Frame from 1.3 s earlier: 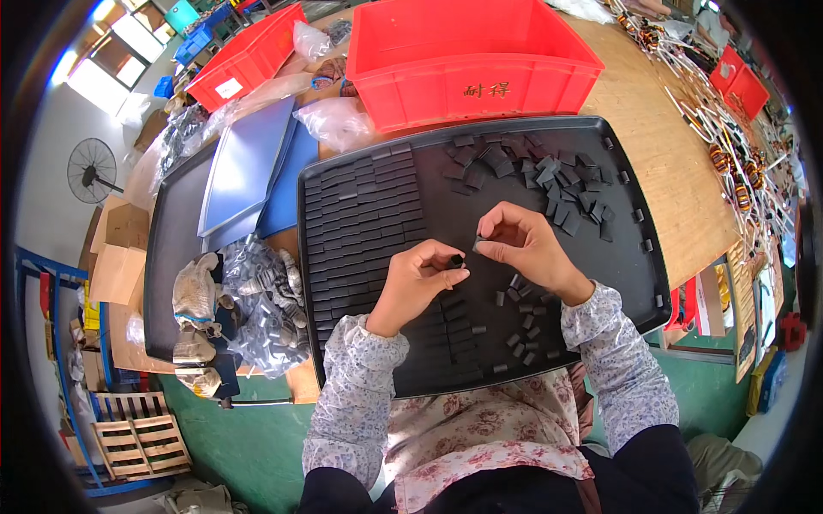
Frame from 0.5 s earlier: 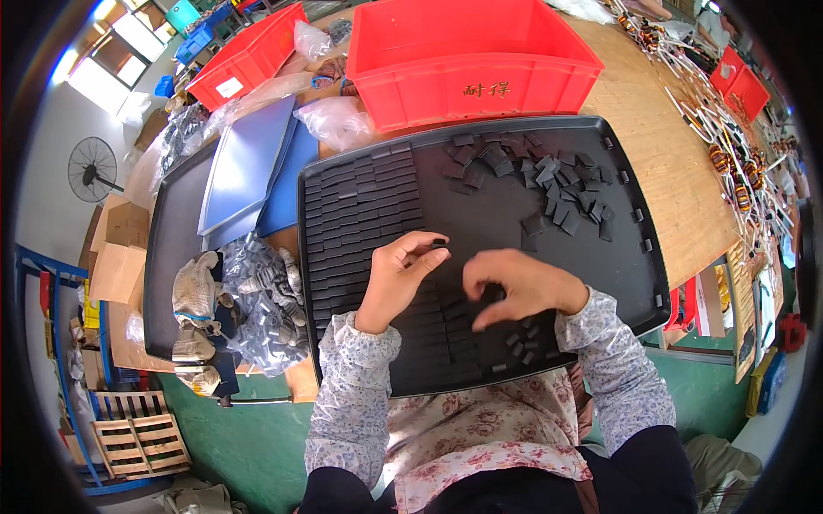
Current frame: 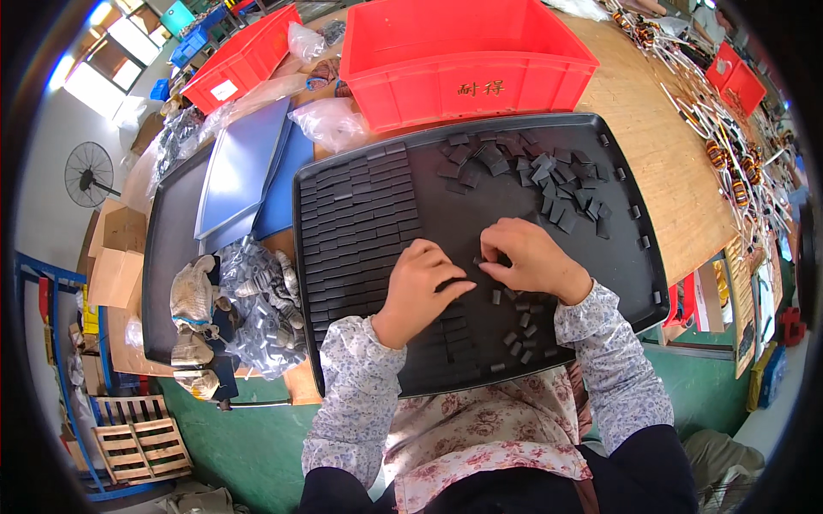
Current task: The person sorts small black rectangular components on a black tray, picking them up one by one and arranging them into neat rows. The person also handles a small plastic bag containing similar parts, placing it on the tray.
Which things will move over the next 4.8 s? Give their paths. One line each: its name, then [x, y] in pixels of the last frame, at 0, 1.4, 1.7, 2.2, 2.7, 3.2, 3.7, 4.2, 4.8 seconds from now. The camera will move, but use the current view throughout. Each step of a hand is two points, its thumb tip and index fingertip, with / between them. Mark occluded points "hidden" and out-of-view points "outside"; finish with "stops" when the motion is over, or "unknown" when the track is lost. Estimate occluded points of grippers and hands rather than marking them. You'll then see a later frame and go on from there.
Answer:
black rectangular sleeve: hidden hidden hidden [454, 263] [437, 268] [455, 275] [460, 276] [463, 270] [464, 270]
small gray cylindrical core: [478, 261] [481, 245] [481, 245] [481, 249] [482, 252] [469, 249] [462, 271] [466, 258] [464, 267]
left hand: [465, 283]/[460, 271] [461, 275]/[459, 270] [461, 274]/[459, 261] [469, 276]/[461, 260] [452, 269]/[439, 270] [469, 279]/[457, 272] [466, 281]/[464, 269] stops
right hand: [485, 268]/[496, 257] [537, 213]/[545, 199] [516, 218]/[524, 210] [465, 272]/[468, 253] [485, 260]/[482, 247] [478, 258]/[471, 239] [469, 266]/[472, 259] [479, 254]/[480, 246] [476, 269]/[476, 260]

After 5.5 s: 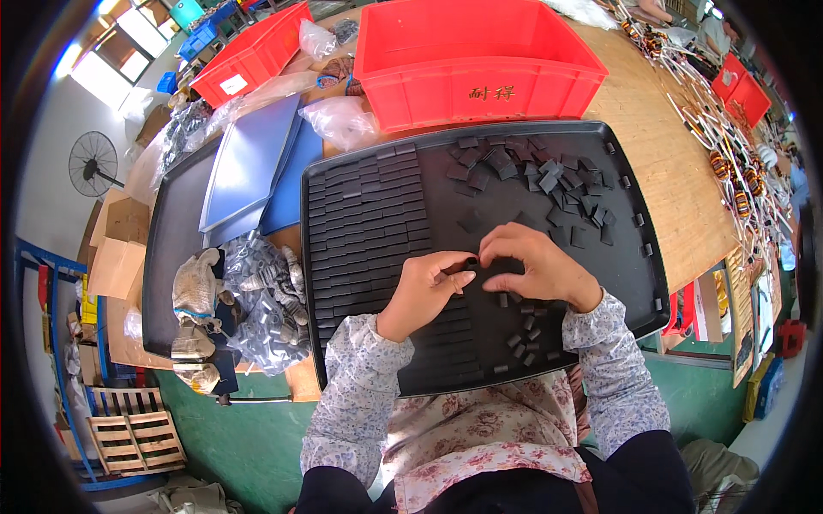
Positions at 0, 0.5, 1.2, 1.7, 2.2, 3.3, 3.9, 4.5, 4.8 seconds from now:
black rectangular sleeve: [469, 263] [453, 261] hidden hidden hidden hidden hidden hidden hidden
black rectangular sleeve: [472, 221] [472, 221] [472, 221] [472, 221] [472, 221] [472, 221] [472, 238] [471, 254] [458, 260]
left hand: [472, 276]/[474, 257] [459, 270]/[463, 248] [470, 284]/[467, 272] [466, 273]/[467, 261] [466, 274]/[469, 264] [472, 278]/[473, 267] [471, 276]/[474, 265] [471, 266]/[464, 252] [461, 260]/[456, 263]
right hand: [493, 289]/[492, 267] [511, 321]/[507, 301] [510, 248]/[518, 233] [516, 239]/[522, 224] [529, 256]/[530, 239] [514, 248]/[506, 224] [492, 248]/[477, 224] [479, 260]/[482, 250] [500, 246]/[498, 230]

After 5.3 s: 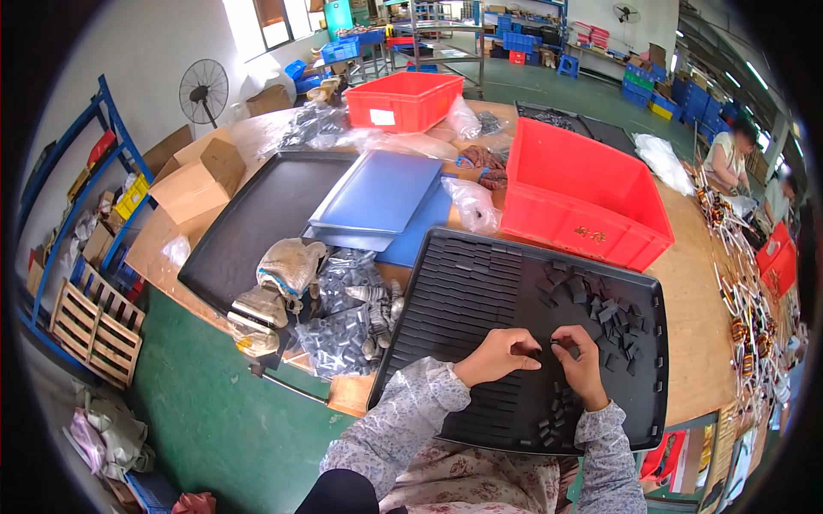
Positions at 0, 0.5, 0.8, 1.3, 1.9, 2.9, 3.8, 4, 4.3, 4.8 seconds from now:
black rectangular sleeve: hidden hidden hidden [588, 328] [538, 350] [530, 361] [515, 347] hidden hidden hidden
black rectangular sleeve: hidden hidden hidden hidden hidden hidden [541, 347] [541, 347] [539, 348] [531, 363]
left hand: [537, 364]/[535, 350] [536, 363]/[536, 353] [528, 368]/[526, 359] [517, 358]/[523, 347] [533, 360]/[532, 351] [529, 371]/[529, 361] [519, 353]/[525, 338] [516, 343]/[521, 337] [527, 352]/[532, 340] [539, 369]/[536, 361]
right hand: [555, 350]/[559, 339] [544, 358]/[545, 351] [537, 366]/[538, 357] [583, 334]/[591, 318] [544, 354]/[549, 342] [542, 360]/[544, 354] [549, 347]/[551, 340] [552, 346]/[554, 339] [547, 351]/[549, 341] [548, 403]/[554, 388]

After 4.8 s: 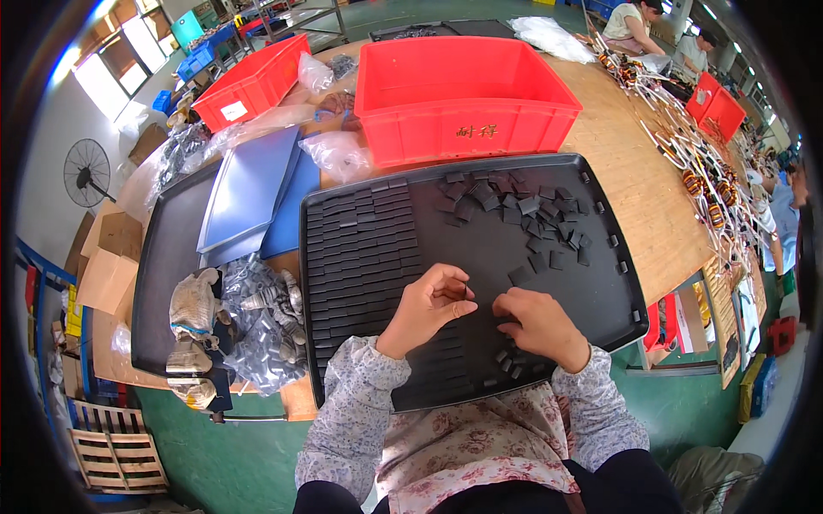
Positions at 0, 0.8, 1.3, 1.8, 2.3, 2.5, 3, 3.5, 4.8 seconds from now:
black rectangular sleeve: [460, 297] [472, 295] [442, 275] hidden hidden hidden hidden hidden hidden
black rectangular sleeve: hidden hidden hidden hidden [457, 308] [457, 310] [462, 305] [457, 297] [466, 281]
left hand: [472, 300]/[466, 292] [472, 303]/[476, 293] [449, 276]/[452, 264] [482, 309]/[478, 288] [476, 310]/[472, 307] [472, 317]/[472, 310] [467, 312]/[475, 297] [460, 306]/[469, 291] [467, 287]/[469, 273]
right hand: [503, 328]/[502, 312] [489, 295]/[488, 287] [525, 307]/[529, 290] [512, 309]/[515, 298] [593, 308]/[596, 302] [591, 305]/[595, 301] [588, 301]/[592, 300] [585, 301]/[590, 299] [578, 308]/[581, 304]

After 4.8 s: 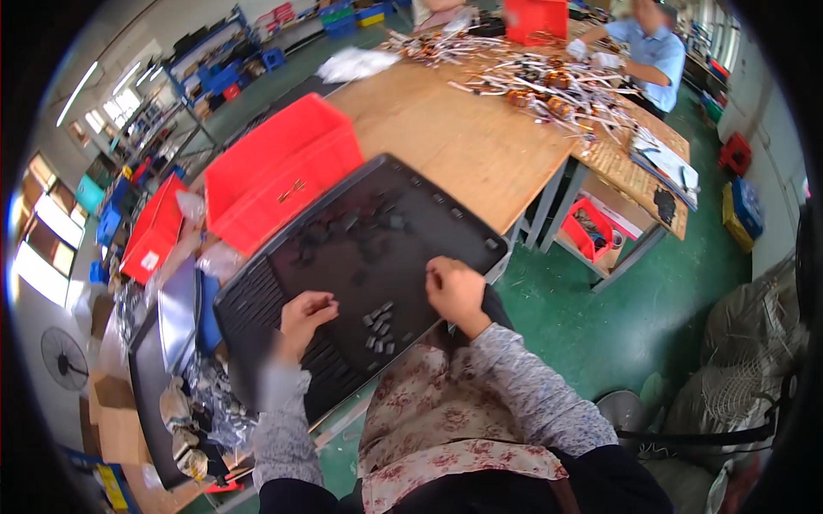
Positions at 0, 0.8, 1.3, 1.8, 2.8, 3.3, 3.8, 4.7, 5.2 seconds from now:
black rectangular sleeve: [329, 303] [341, 311] [349, 320] [350, 322] [302, 304] hidden hidden hidden hidden
black rectangular sleeve: [360, 278] [360, 278] [360, 278] [360, 278] [377, 285] [343, 311] [338, 321] [354, 327] [353, 322]
left hand: [331, 308]/[329, 297] [346, 320]/[344, 308] [353, 327]/[352, 318] [356, 329]/[355, 319] [306, 307]/[308, 293] [344, 321]/[336, 312] [344, 320]/[338, 322] [362, 339]/[354, 330] [361, 329]/[360, 322]
right hand: [433, 272]/[432, 268] [393, 369]/[385, 361] [400, 366]/[383, 365] [353, 311]/[351, 308] [381, 295]/[370, 280] [354, 318]/[349, 300] [372, 321]/[363, 309] [356, 316]/[355, 313] [364, 322]/[356, 314]

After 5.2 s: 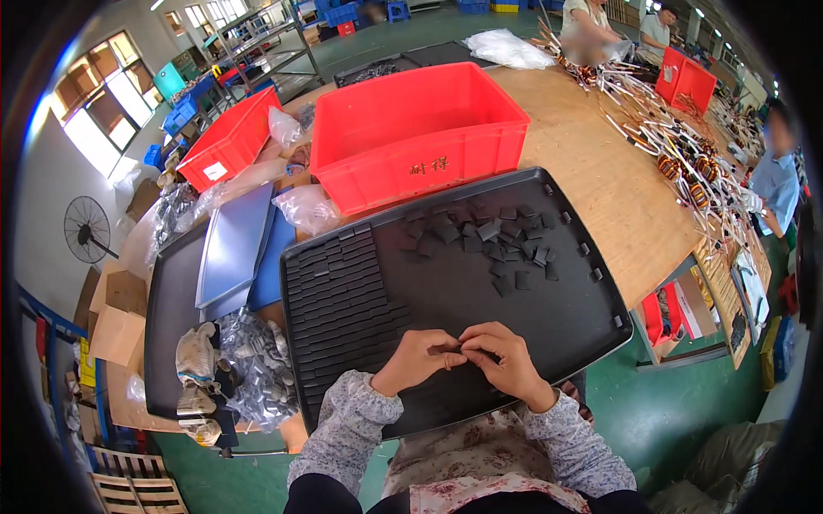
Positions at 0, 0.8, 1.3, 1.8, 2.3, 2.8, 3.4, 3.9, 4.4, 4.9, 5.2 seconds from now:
pile of black sleeves: [490, 236] [490, 236] [532, 248] stops
black rectangular sleeve: hidden hidden hidden [482, 287] [488, 326] [472, 348] [474, 352] [475, 347] [434, 294] [384, 287] hidden
small gray cylindrical core: hidden hidden hidden hidden hidden [502, 339] [479, 344] [479, 345] hidden hidden hidden
black rectangular sleeve: hidden hidden hidden hidden hidden hidden hidden hidden [505, 335] [499, 333] [475, 348]
left hand: [461, 356]/[461, 346] [418, 257]/[415, 231] [517, 265]/[505, 233] [479, 300]/[481, 277] [485, 320]/[482, 318] [470, 358]/[473, 343] [474, 363]/[476, 348] [475, 356]/[478, 341] [430, 304]/[438, 289] [389, 295]/[394, 278] [465, 357]/[459, 346]
right hand: [470, 353]/[467, 344] [531, 339]/[533, 333] [533, 337]/[534, 332] [533, 336]/[535, 333] [527, 336]/[533, 320] [505, 344]/[509, 330] [484, 346]/[487, 340] [484, 354]/[484, 341] [511, 337]/[514, 325] [505, 338]/[508, 328] [489, 351]/[491, 336]

